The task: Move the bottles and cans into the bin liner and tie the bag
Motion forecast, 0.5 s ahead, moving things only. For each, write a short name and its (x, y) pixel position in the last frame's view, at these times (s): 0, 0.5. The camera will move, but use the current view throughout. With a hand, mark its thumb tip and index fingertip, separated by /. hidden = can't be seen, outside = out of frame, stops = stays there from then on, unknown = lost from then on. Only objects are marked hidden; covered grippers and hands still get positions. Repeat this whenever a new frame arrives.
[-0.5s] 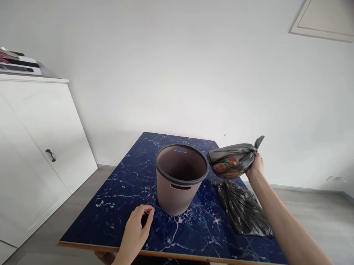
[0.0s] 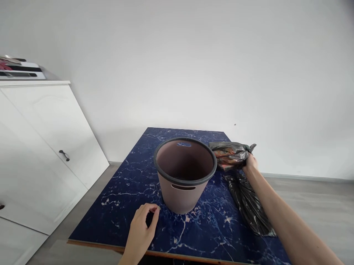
right hand: (246, 146)/(245, 146) (254, 161)/(256, 161)

